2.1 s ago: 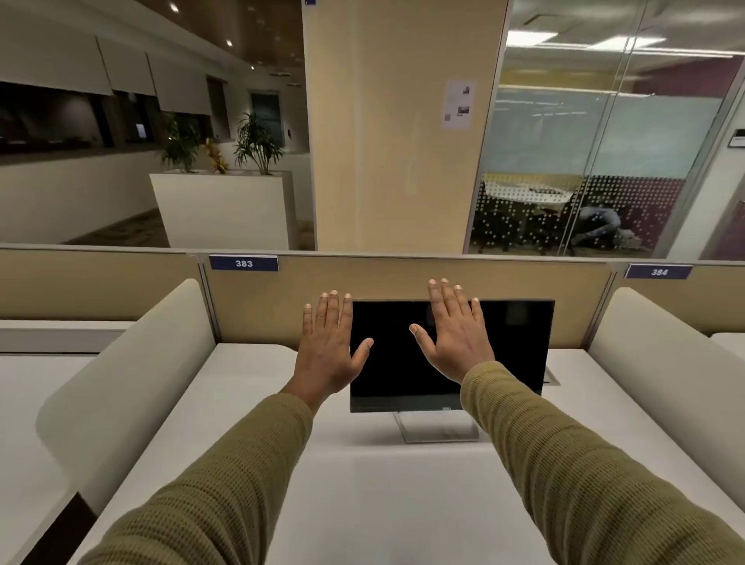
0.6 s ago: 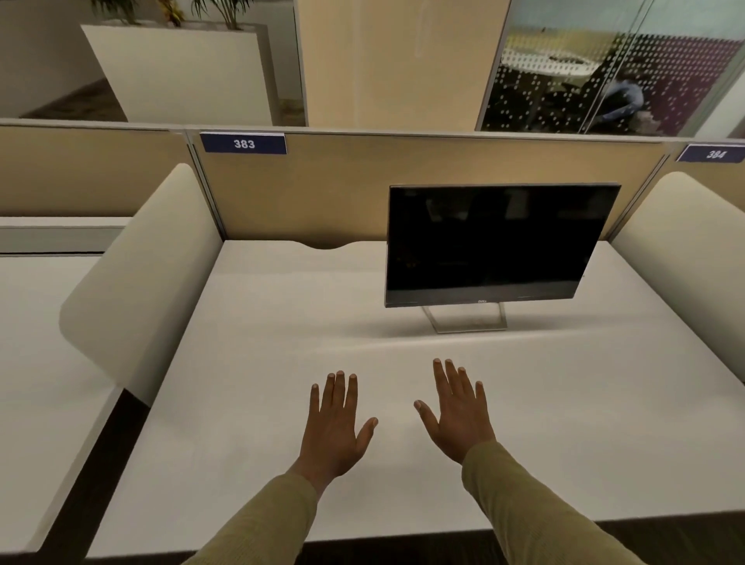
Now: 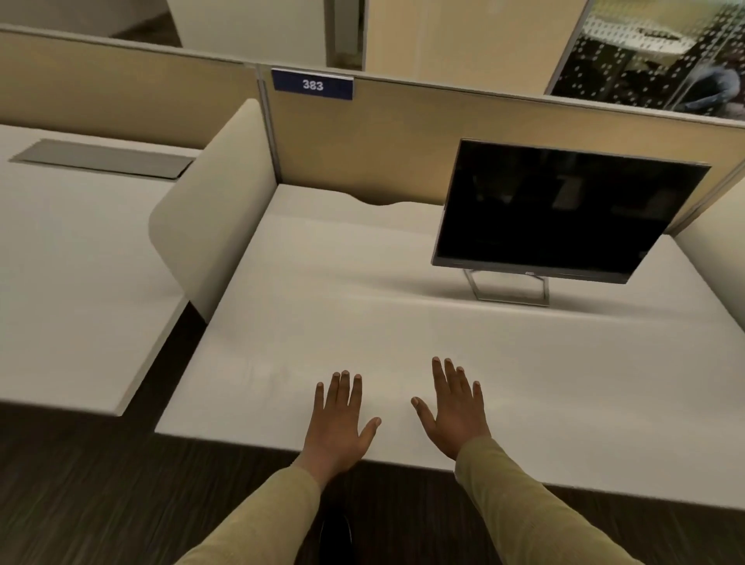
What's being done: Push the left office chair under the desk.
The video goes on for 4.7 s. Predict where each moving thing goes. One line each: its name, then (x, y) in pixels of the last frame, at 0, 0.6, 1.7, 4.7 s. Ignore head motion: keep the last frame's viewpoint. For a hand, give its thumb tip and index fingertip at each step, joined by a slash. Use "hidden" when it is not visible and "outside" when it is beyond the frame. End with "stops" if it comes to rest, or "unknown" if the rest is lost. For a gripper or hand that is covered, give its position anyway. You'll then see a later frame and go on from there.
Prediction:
left hand: (376, 419)/(353, 379) outside/(274, 540) outside outside
right hand: (416, 398)/(439, 360) (357, 542)/(369, 472) outside unknown

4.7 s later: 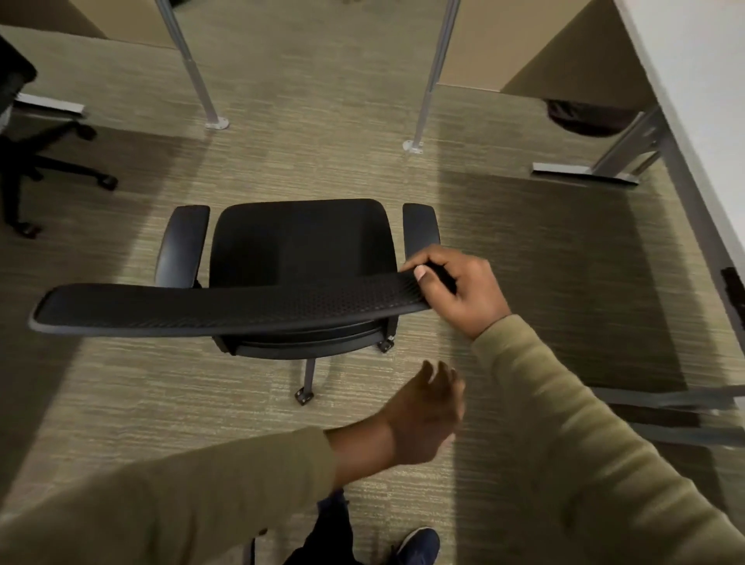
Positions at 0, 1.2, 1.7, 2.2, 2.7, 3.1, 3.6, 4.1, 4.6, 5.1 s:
black mesh-back office chair: (297, 291) (400, 219) (484, 174) (536, 145) (564, 118) (572, 117) stops
left hand: (448, 419)/(443, 388) (460, 191)/(430, 165) (530, 105)/(495, 89) (592, 41)/(560, 33) outside outside outside (518, 106)/(537, 85) (426, 119)/(458, 110) (268, 149)/(315, 146)
right hand: (421, 265)/(409, 269) (574, 195)/(553, 196) (635, 121)/(624, 124) (646, 57)/(665, 64) (677, 13)/(695, 32) (673, 7)/(696, 22) (637, 22)/(691, 10) (520, 120)/(567, 124) (438, 157)/(482, 170) (283, 163)/(323, 179)

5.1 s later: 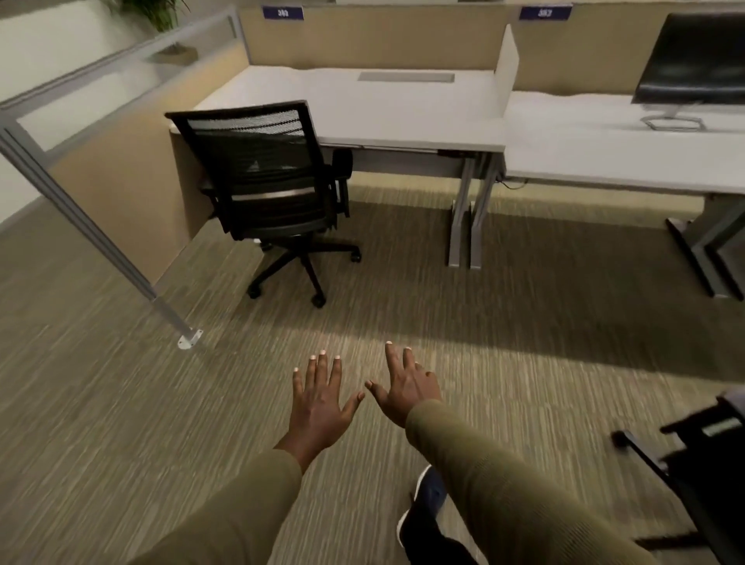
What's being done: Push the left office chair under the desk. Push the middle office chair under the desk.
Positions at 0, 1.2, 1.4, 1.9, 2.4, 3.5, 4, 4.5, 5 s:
black mesh-back office chair: (708, 478) (708, 478) (708, 478) outside outside (731, 490) (676, 402) (655, 332) (639, 274)
left hand: (361, 392)/(334, 358) outside outside outside outside outside outside outside/(728, 292) outside/(700, 223)
right hand: (370, 383)/(393, 344) outside outside outside outside outside outside outside outside

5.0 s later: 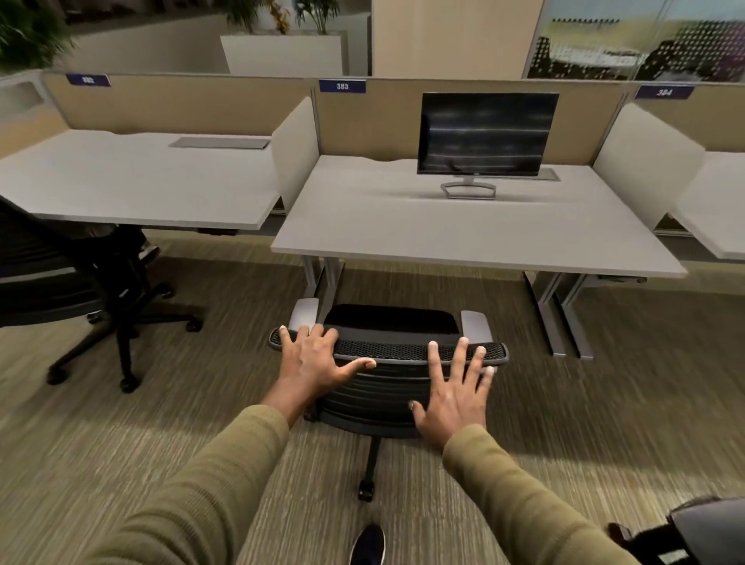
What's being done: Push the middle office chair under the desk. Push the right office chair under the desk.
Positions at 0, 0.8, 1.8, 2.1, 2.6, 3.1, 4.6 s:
black mesh-back office chair: (384, 367) (398, 315) (387, 297) stops
black mesh-back office chair: (696, 536) (696, 536) (696, 536) (696, 536) (696, 536) outside outside
left hand: (372, 355)/(333, 340) (396, 264)/(364, 264) (383, 247)/(362, 229) (450, 299)/(430, 267) (703, 509)/(673, 436) outside outside
right hand: (410, 398)/(438, 338) (422, 305)/(453, 245) (406, 297)/(426, 252) (444, 347)/(467, 288) outside/(734, 465) outside unknown

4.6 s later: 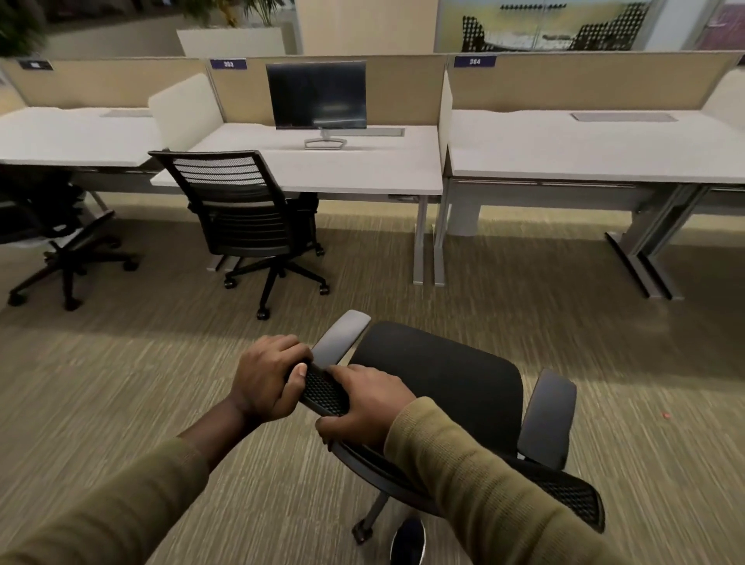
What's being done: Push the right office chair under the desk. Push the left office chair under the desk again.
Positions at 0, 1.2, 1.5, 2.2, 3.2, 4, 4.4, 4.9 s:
black mesh-back office chair: (436, 414) (503, 276) (523, 254) (531, 231) (533, 214) (542, 212) stops
left hand: (308, 356)/(309, 363) (488, 187)/(478, 196) (509, 164)/(500, 174) (544, 144)/(527, 153) (537, 159)/(529, 137) (478, 195)/(460, 180) (376, 192)/(355, 180) (251, 210)/(226, 204)
right hand: (318, 416)/(321, 373) (509, 215)/(504, 200) (526, 185)/(534, 176) (560, 150)/(564, 148) (543, 164)/(562, 140) (492, 187)/(499, 172) (384, 192)/(393, 168) (261, 195)/(265, 179)

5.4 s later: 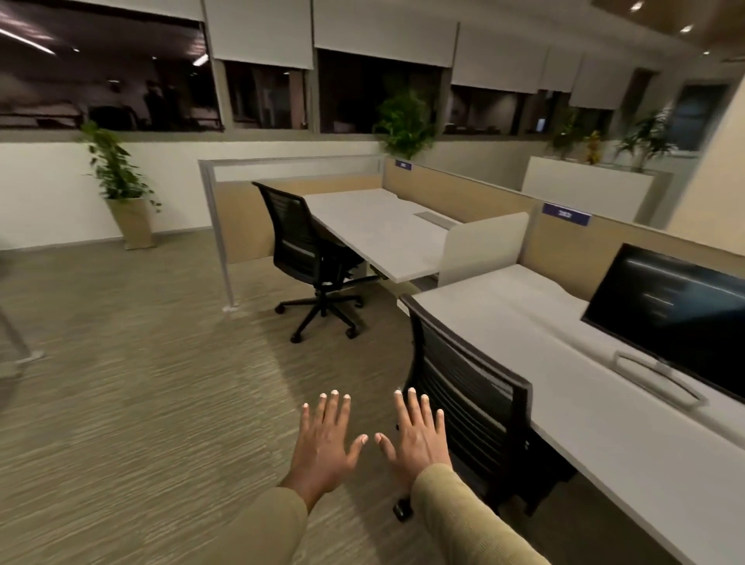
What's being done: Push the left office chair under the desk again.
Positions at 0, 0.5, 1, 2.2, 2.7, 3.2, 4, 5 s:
black mesh-back office chair: (310, 250) (310, 250) (310, 250) (310, 250) (302, 250) (306, 257) (289, 273) (321, 272)
left hand: (365, 429)/(345, 391) (330, 340)/(313, 319) (275, 282)/(265, 269) (267, 199)/(261, 191) (268, 172)/(266, 168) (267, 186)/(261, 195) (242, 185)/(240, 196) (280, 189)/(277, 197)
right hand: (379, 425)/(402, 384) (342, 337)/(356, 309) (284, 275)/(297, 256) (273, 195)/(282, 184) (277, 181)/(291, 180) (279, 194)/(290, 205) (248, 197)/(255, 210) (279, 199)/(298, 208)

